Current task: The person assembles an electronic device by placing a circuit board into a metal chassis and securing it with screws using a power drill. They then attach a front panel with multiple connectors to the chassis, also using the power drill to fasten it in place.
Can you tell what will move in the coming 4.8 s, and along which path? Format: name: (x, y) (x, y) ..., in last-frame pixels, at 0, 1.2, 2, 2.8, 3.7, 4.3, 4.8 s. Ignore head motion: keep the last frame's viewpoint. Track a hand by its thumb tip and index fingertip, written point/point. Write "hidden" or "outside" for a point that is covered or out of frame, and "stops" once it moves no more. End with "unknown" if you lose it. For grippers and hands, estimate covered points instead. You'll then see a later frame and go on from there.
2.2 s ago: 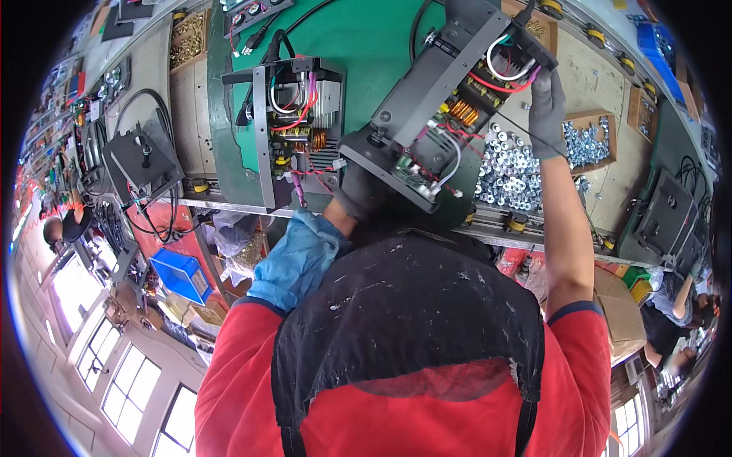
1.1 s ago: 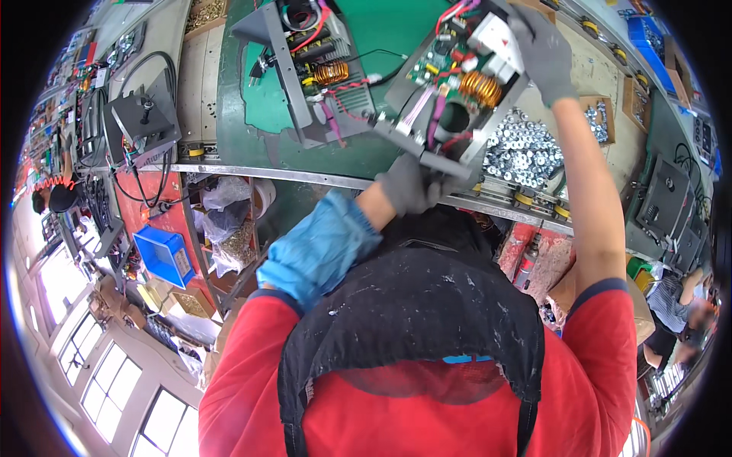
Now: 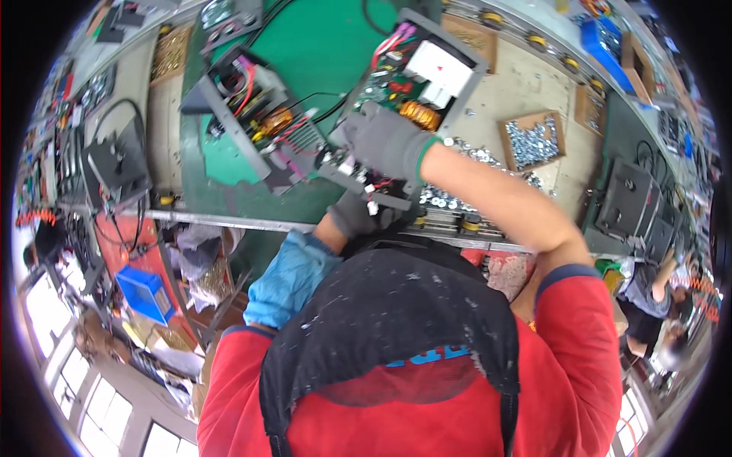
open metal chassis with circuit board and copper coil: (254, 117) (256, 103) (260, 96) (273, 105) (233, 116) stops
front panel with connectors and small green board: (231, 21) (231, 21) (231, 21) (231, 21) (222, 129) (230, 211) (233, 228)
left hand: (389, 199)/(406, 198) (250, 129)/(226, 86) (249, 134)/(245, 97) (210, 45)/(211, 48) (141, 173)/(157, 149) (210, 200)/(216, 180) (216, 211)/(224, 191)
right hand: (369, 152)/(362, 141) (543, 160)/(541, 151) (257, 184)/(269, 176) (265, 193)/(271, 179) (220, 161)/(222, 152) (237, 197)/(251, 193) (257, 207)/(268, 205)

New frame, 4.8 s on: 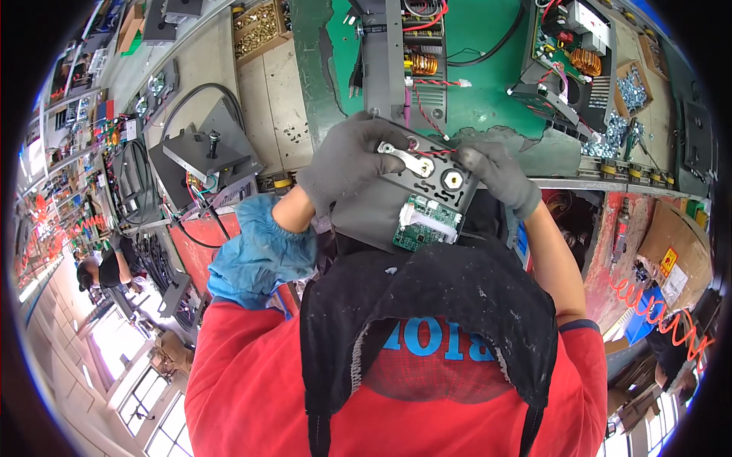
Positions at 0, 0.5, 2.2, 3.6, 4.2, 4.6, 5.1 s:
front panel with connectors and small green board: (406, 192) (400, 174) (426, 168) (537, 173) (549, 173) (552, 173) (544, 162)
left hand: (396, 167)/(400, 144) (392, 152)/(394, 141) (408, 142)/(402, 133) (527, 140)/(519, 130) (539, 138)/(532, 129) (543, 142)/(536, 131) (529, 123)/(527, 111)
right hand: (458, 153)/(453, 157) (446, 130)/(450, 126) (446, 128)/(450, 121) (539, 135)/(550, 141) (558, 143)/(569, 144) (560, 140)/(568, 140) (555, 140)/(549, 134)

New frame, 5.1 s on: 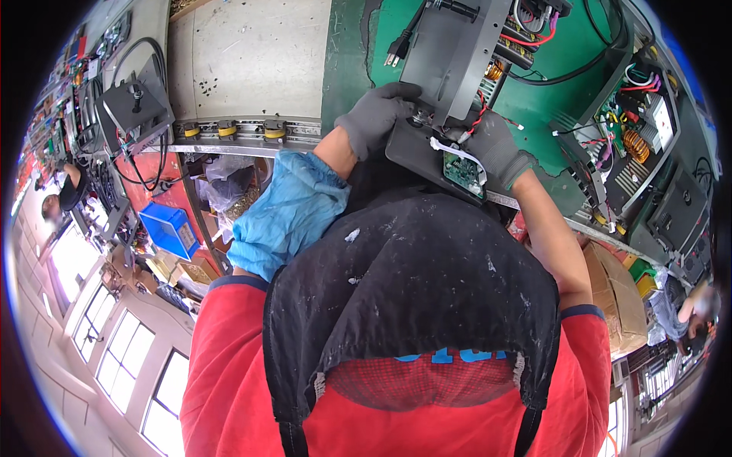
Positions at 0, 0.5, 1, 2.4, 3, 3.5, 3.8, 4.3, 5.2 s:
open metal chassis with circuit board and copper coil: (471, 57) (471, 57) (471, 57) (471, 57) (471, 57) (471, 57) (471, 57) (444, 33) (351, 115)
front panel with connectors and small green board: (438, 154) (439, 148) (445, 149) (449, 152) (453, 153) (453, 135) (439, 145) (406, 133) (260, 171)
left hand: (415, 110)/(425, 95) (414, 100)/(423, 89) (422, 100)/(430, 89) (422, 104)/(432, 93) (416, 102)/(408, 86) (399, 105)/(394, 85) (397, 104)/(394, 83) (367, 97)/(401, 96) (293, 142)/(309, 132)
right hand: (453, 135)/(451, 126) (447, 125)/(449, 114) (459, 127)/(458, 118) (488, 133)/(495, 134) (502, 164)/(506, 126) (472, 157)/(478, 143) (470, 161)/(477, 138) (565, 65)/(556, 33) (395, 25)/(421, 20)

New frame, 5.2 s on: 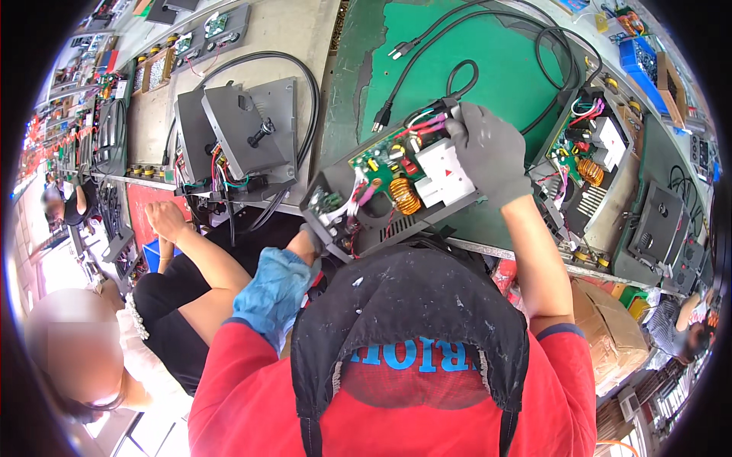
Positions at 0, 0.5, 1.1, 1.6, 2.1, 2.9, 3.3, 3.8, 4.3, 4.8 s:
open metal chassis with circuit board and copper coil: (398, 183) (450, 143) (488, 142) (487, 147) stops
front panel with connectors and small green board: (324, 219) (378, 159) (414, 167) (433, 162) stops
red and black power screwdriver: hidden hidden hidden hidden hidden hidden hidden hidden (498, 248) (418, 211)
left hand: (350, 200)/(362, 194) (389, 172)/(403, 178) (417, 185)/(425, 191) (341, 147)/(333, 148) (357, 132)/(356, 123) (371, 146)/(366, 136) (362, 148)/(354, 130) (353, 136)/(363, 129) (352, 137)/(363, 138) (360, 136)/(376, 154)
right hand: (455, 120)/(466, 117) (474, 107)/(478, 91) (444, 154)/(444, 146) (510, 180)/(510, 168) (519, 228)/(521, 220) (496, 286)/(512, 287) (490, 283)/(506, 283) (497, 284)/(503, 280) (479, 275)/(494, 236) (408, 242)/(427, 200)

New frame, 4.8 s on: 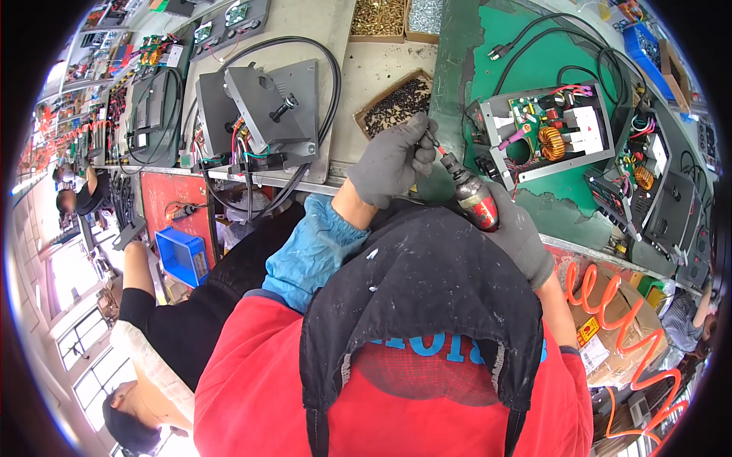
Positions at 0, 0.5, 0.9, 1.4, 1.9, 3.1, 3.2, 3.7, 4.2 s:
cardboard tray of black screws: (396, 106) (396, 106) (396, 106) (402, 114) (409, 114) stops
red and black power screwdriver: (474, 197) (479, 185) (483, 185) (483, 189) (484, 192) (510, 264) (502, 259) (503, 260) (495, 267)
left hand: (413, 112)/(430, 132) (406, 113)/(429, 111) (397, 122)/(414, 106) (382, 111)/(384, 93) (373, 99)/(383, 96) (510, 174)/(517, 159) (516, 146)/(514, 134) (511, 173)/(503, 154) (499, 177)/(499, 192)
right hand: (463, 230)/(482, 185) (465, 219)/(483, 176) (468, 220)/(488, 177) (469, 222)/(487, 179) (470, 224)/(490, 178) (489, 278)/(511, 254) (483, 274)/(506, 249) (482, 281)/(509, 249) (476, 289)/(504, 252)

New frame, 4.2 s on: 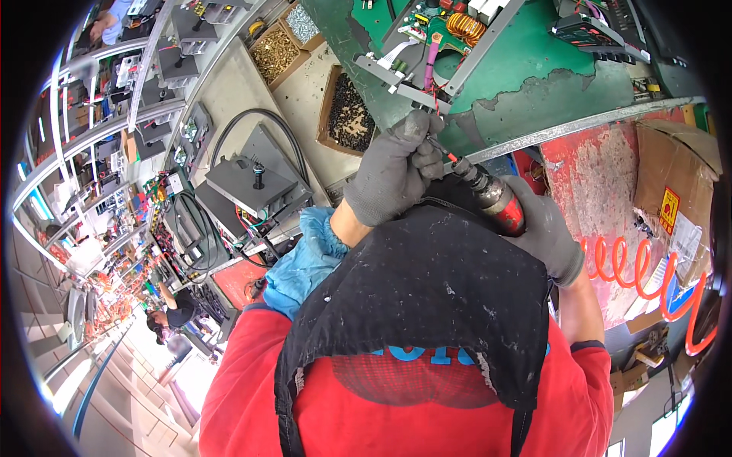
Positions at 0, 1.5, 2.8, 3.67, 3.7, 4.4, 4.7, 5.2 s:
red and black power screwdriver: (498, 201) (507, 163) (502, 179) (493, 181) (493, 181) (497, 179) stops
left hand: (415, 113)/(435, 124) (434, 81)/(436, 114) (434, 133)/(448, 123) (434, 115)/(438, 118) (435, 116)/(438, 118) (433, 116)/(444, 126) (437, 112)/(446, 129) (444, 115)/(453, 128)
right hand: (488, 237)/(498, 179) (499, 194)/(516, 148) (498, 217)/(511, 161) (488, 213)/(500, 159) (488, 213)/(500, 159) (488, 210)/(504, 159) stops

